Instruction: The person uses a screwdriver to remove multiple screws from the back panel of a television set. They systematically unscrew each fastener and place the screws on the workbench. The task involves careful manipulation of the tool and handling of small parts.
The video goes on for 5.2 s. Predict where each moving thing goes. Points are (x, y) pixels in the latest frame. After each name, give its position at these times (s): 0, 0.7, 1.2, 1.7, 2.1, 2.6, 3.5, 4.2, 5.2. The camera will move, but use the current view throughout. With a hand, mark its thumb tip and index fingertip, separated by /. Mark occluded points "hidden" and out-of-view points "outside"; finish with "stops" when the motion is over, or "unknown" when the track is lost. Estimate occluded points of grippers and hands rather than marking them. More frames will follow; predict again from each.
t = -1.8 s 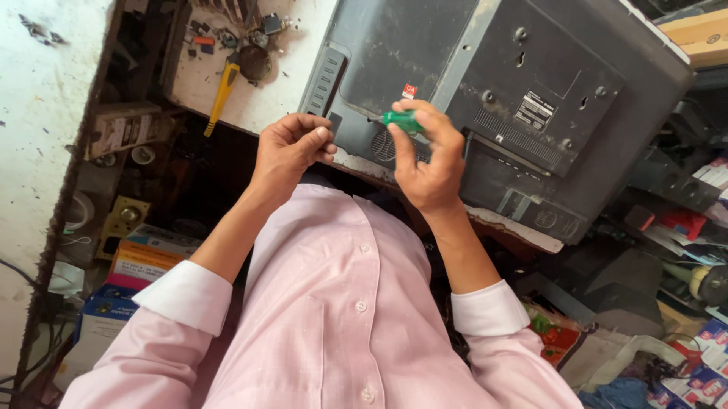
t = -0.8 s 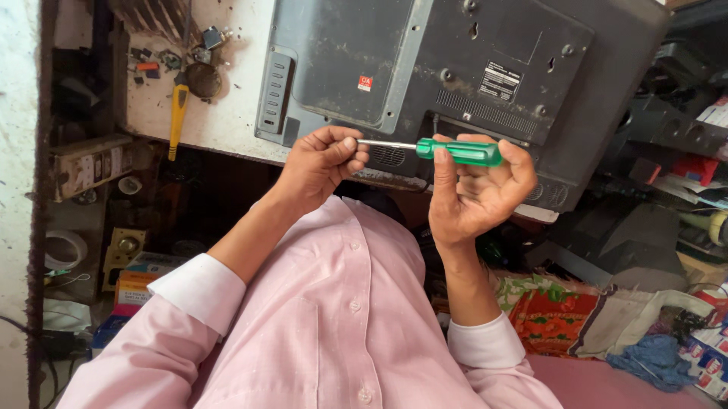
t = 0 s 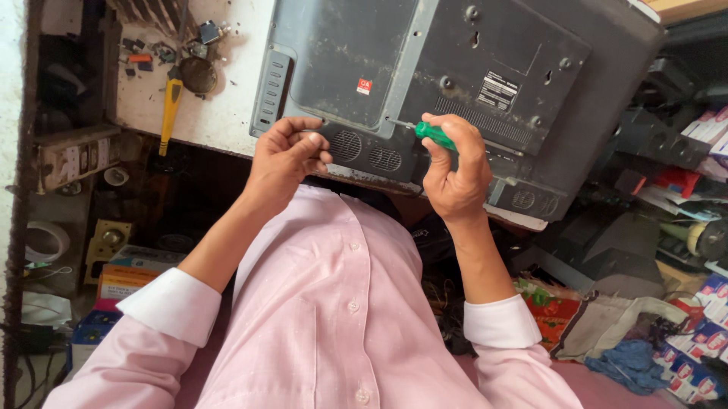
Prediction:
green-handled screwdriver: (428, 132) (372, 160) (403, 138) (400, 119) (391, 128) (388, 144) (387, 140) (377, 146) (365, 130)
small dark screw: hidden hidden hidden hidden hidden hidden (233, 142) (253, 148) (277, 161)
left hand: (315, 137)/(317, 125) (270, 164)/(273, 153) (247, 135)/(248, 131) outside outside (124, 136)/(122, 138) (225, 145)/(225, 142) (245, 148)/(245, 144) (270, 165)/(270, 160)
right hand: (425, 141)/(446, 131) (365, 163)/(382, 143) (421, 130)/(432, 131) (410, 116)/(428, 133) (398, 123)/(415, 135) (382, 145)/(411, 157) (373, 145)/(408, 149) (369, 143)/(394, 155) (358, 126)/(377, 141)

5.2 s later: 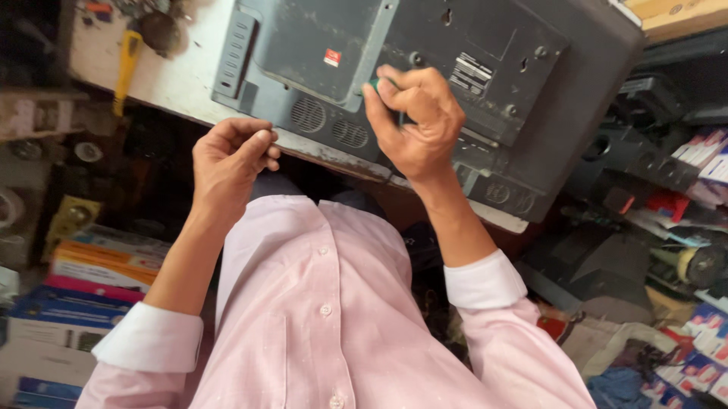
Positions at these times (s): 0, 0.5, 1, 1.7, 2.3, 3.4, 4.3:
green-handled screwdriver: (379, 85) (350, 86) (386, 83) (440, 173) (451, 182) (396, 157) (399, 154)
small dark screw: (273, 130) hidden hidden (365, 160) (379, 177) hidden hidden
left hand: (265, 133)/(265, 128) (264, 171)/(265, 165) (320, 135)/(322, 128) (358, 157)/(363, 154) (373, 177)/(382, 168) (326, 172)/(327, 165) (36, 43)/(36, 35)
right hand: (371, 81)/(393, 98) (334, 87)/(354, 80) (360, 78)/(384, 60) (440, 174)/(492, 161) (448, 186)/(486, 165) (391, 165)/(398, 135) (403, 156)/(422, 158)

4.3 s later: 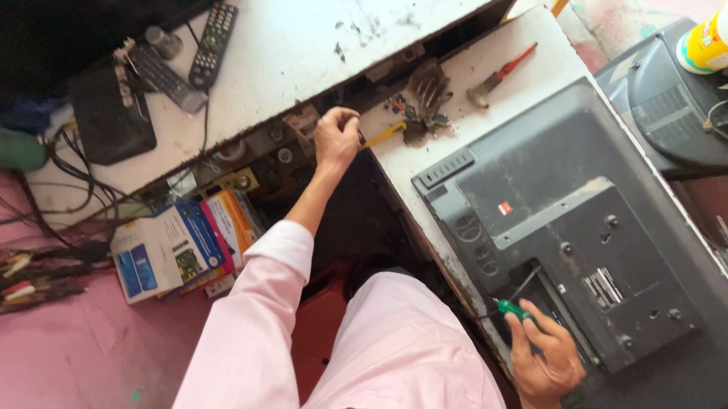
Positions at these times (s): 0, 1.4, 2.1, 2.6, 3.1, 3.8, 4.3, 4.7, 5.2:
green-handled screwdriver: (510, 309) (519, 344) (515, 307) (515, 297) (531, 312) outside outside outside (565, 395)
small dark screw: hidden hidden hidden hidden hidden (497, 367) (501, 380) (548, 383) hidden
left hand: (356, 114)/(358, 111) (362, 113)/(362, 116) (407, 244)/(406, 245) (422, 318)/(419, 317) (455, 311)/(456, 310) (493, 358)/(493, 360) (499, 374)/(501, 372) (478, 357)/(485, 350) (465, 348)/(474, 345)
right hand: (512, 313)/(529, 325) (519, 347)/(534, 372) (516, 304)/(534, 319) (504, 281)/(524, 297) (515, 294)/(554, 291) outside outside outside (554, 389)/(583, 397)

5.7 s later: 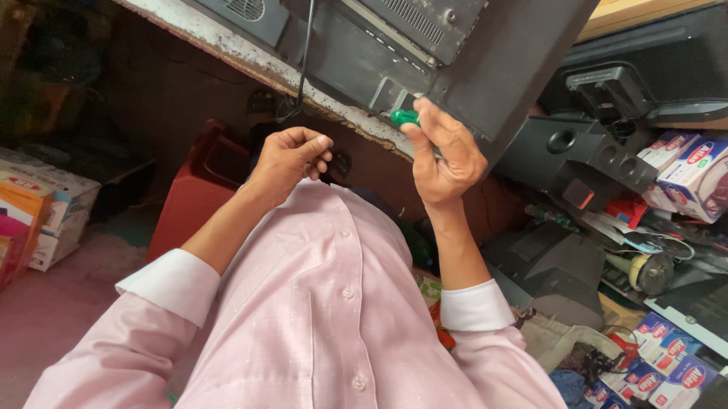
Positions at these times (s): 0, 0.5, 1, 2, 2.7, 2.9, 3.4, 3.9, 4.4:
left hand: (324, 138)/(327, 144) (320, 138)/(321, 142) (317, 143)/(322, 141) (312, 147)/(318, 144) (317, 142)/(322, 140) (318, 143)/(322, 141) (316, 143)/(321, 141) (318, 143)/(323, 139) (326, 146)/(330, 143)
right hand: (409, 121)/(426, 109) (395, 121)/(422, 130) (387, 112)/(416, 130) (382, 124)/(409, 137) (391, 122)/(410, 129) (391, 125)/(411, 132) (389, 116)/(409, 130) (385, 124)/(405, 136) (383, 116)/(400, 127)

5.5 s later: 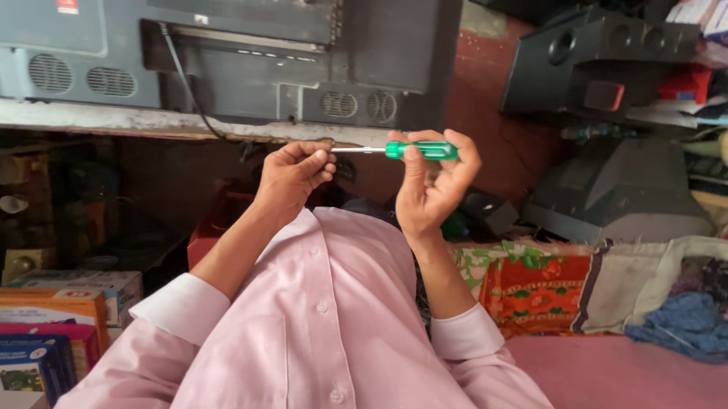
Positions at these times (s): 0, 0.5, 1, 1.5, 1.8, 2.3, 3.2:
green-handled screwdriver: (404, 150) (444, 177) (472, 187) (488, 146) (484, 141) (482, 143) (475, 142)
small dark screw: (331, 150) (368, 168) (400, 171) (446, 134) (445, 131) (445, 135) hidden
left hand: (322, 152)/(326, 150) (362, 165)/(367, 164) (385, 175)/(393, 164) (355, 168)/(359, 159) (347, 166)/(350, 158) (344, 166)/(348, 159) (334, 167)/(338, 158)
right hand: (409, 151)/(447, 132) (446, 180)/(490, 160) (472, 188)/(519, 178) (478, 147)/(515, 138) (473, 141)/(510, 129) (470, 141)/(506, 129) (485, 139)/(508, 121)

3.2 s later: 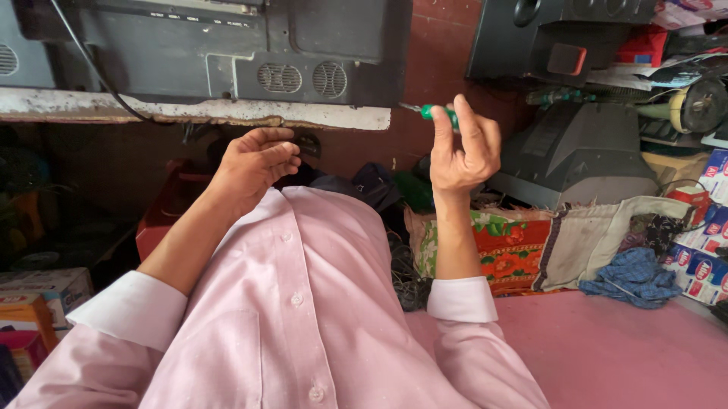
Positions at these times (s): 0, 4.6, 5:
green-handled screwdriver: (432, 112) hidden (461, 112)
left hand: (286, 145)/(290, 134) outside unknown

